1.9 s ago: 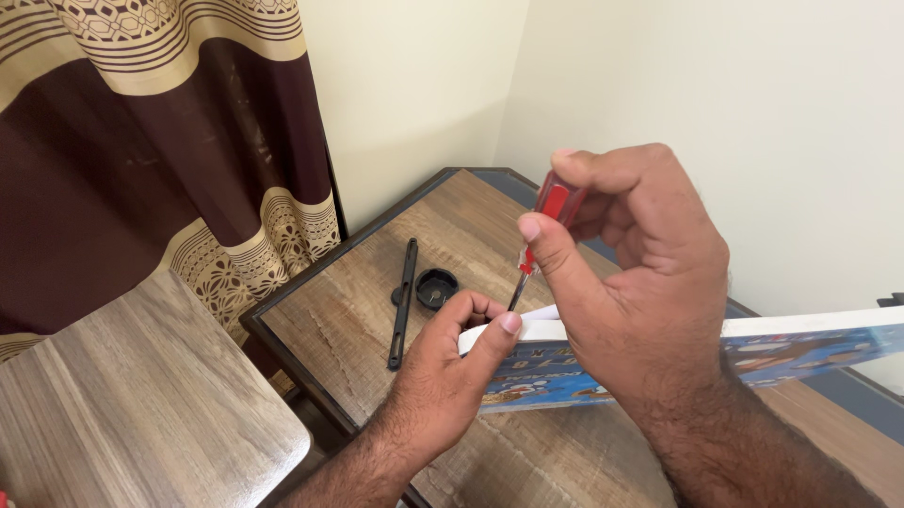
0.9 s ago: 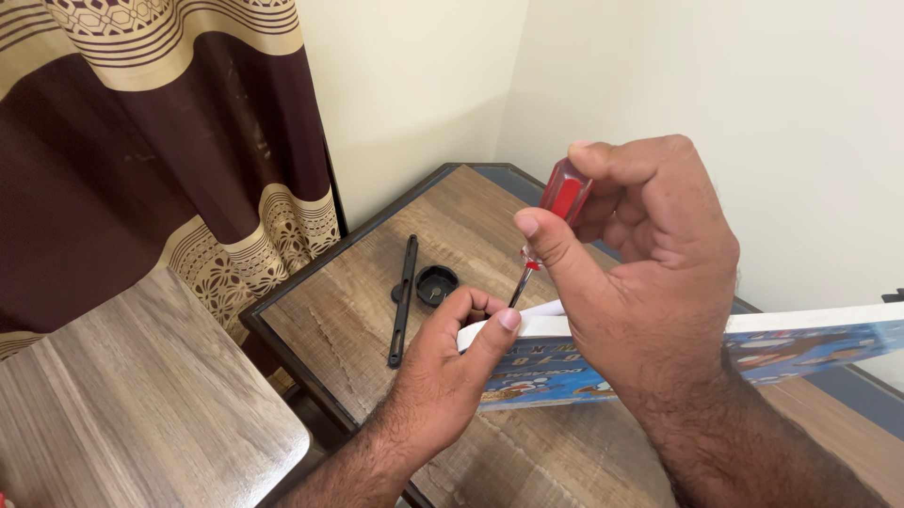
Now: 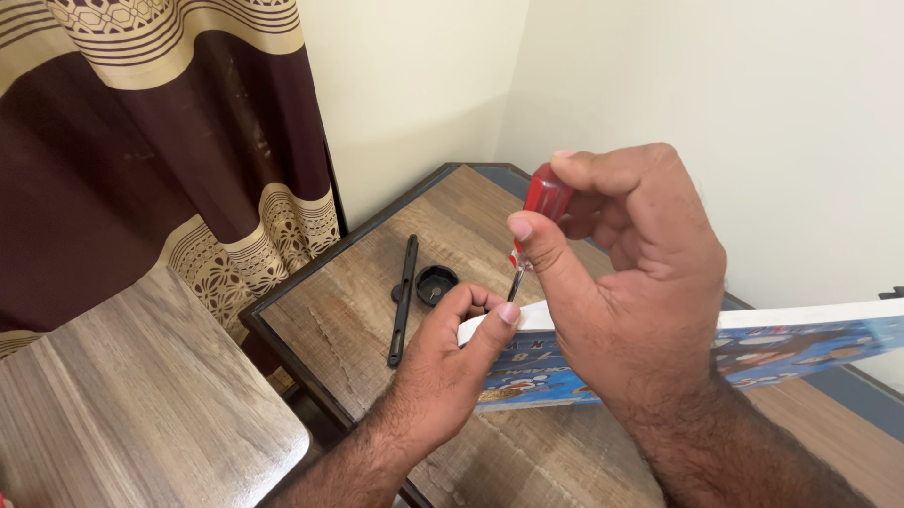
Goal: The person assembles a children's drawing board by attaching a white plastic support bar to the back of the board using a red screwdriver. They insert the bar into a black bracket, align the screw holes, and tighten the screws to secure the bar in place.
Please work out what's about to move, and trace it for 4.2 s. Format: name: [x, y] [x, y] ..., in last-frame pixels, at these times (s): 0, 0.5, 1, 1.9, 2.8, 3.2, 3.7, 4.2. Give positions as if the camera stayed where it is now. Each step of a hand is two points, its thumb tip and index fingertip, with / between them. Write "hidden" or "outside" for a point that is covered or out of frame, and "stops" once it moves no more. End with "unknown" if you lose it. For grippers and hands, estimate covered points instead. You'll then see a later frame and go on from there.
red screwdriver: [534, 214] [522, 217] [564, 219] [554, 227] [551, 222] [567, 214] [538, 236] [533, 227]
left hand: [509, 310]/[506, 323] [512, 316]/[505, 314] [516, 338]/[502, 314] [516, 333]/[480, 309] [512, 328]/[484, 316] [514, 329]/[487, 320] [513, 326]/[486, 319] [517, 332]/[489, 323]
right hand: [521, 221]/[556, 181] [529, 217]/[535, 151] [560, 228]/[596, 172] [573, 232]/[589, 178] [555, 231]/[583, 163] [561, 225]/[585, 178] [540, 219]/[544, 171] [519, 235]/[534, 193]

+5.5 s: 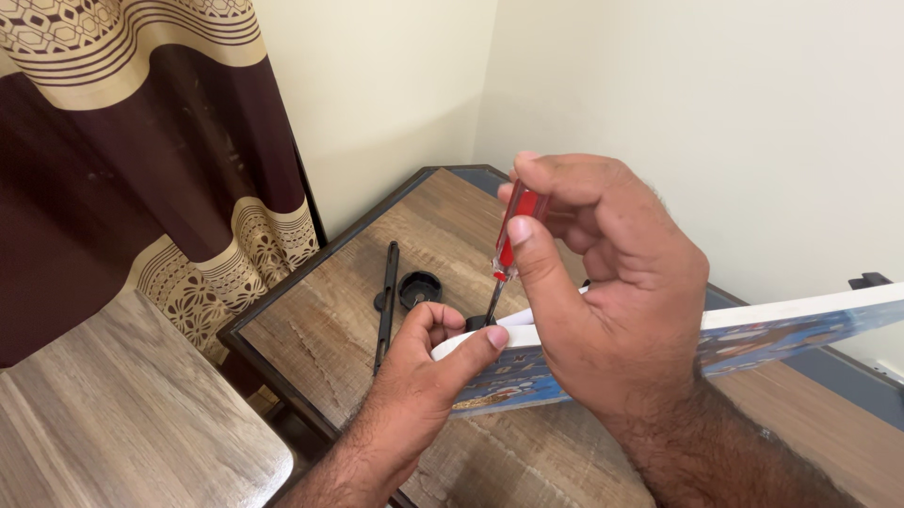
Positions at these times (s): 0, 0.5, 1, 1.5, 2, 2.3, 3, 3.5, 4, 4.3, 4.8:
red screwdriver: [510, 240] [527, 222] [520, 228] [522, 220] [528, 218] [527, 222] [529, 236] [536, 231] [553, 250] [557, 275] [537, 280]
children's drawing board with folding legs: [719, 343] [718, 346] [721, 340] [713, 345] [711, 346] [709, 346] [737, 335] [744, 335] [607, 360] [608, 376] [581, 377]
left hand: [496, 333]/[471, 330] [495, 332]/[472, 332] [494, 328]/[471, 331] [494, 332]/[472, 334] [495, 330]/[470, 332] [494, 330]/[470, 333] [489, 328]/[466, 325] [489, 327]/[466, 326] [505, 367]/[472, 349] [519, 395]/[476, 358] [515, 388]/[474, 359]
right hand: [525, 234]/[528, 182] [507, 226]/[525, 176] [525, 220]/[529, 162] [514, 219]/[521, 168] [512, 217]/[531, 168] [511, 221]/[528, 175] [538, 210]/[552, 166] [548, 217]/[559, 165] [578, 238]/[589, 172] [592, 270]/[608, 202] [549, 290]/[575, 223]

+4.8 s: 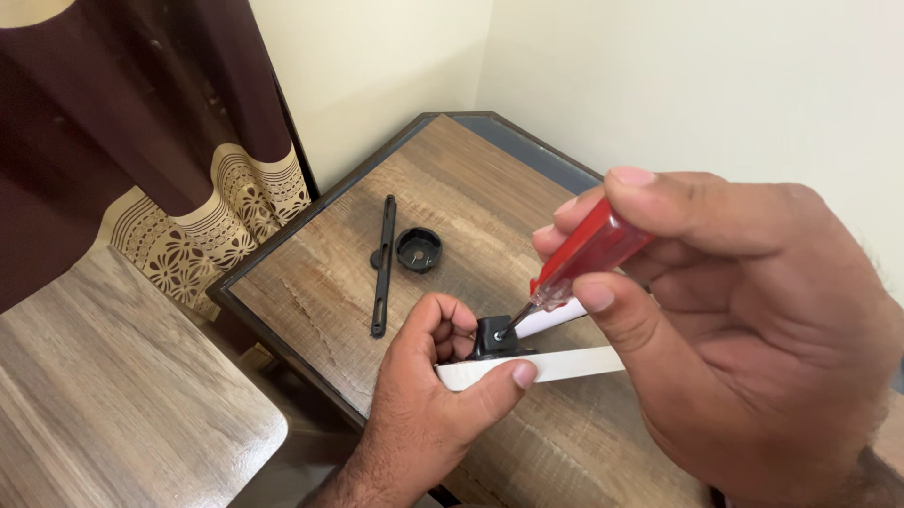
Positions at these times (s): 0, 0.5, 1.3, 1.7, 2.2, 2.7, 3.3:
red screwdriver: [576, 260] [575, 242] [564, 254] [570, 248] [585, 231] [557, 242] [573, 226]
children's drawing board with folding legs: [600, 361] [586, 350] [576, 353] [578, 350] [571, 348] [617, 330] [566, 344]
left hand: [528, 372]/[482, 339] [525, 358]/[478, 326] [526, 358]/[480, 330] [523, 352]/[479, 328] [519, 345]/[477, 327] [516, 333]/[473, 317] [512, 333]/[472, 319]
right hand: [589, 271]/[632, 190] [571, 252]/[626, 160] [588, 247]/[601, 178] [586, 246]/[616, 173] [572, 248]/[628, 179] [570, 258]/[606, 172] [569, 231]/[622, 146]

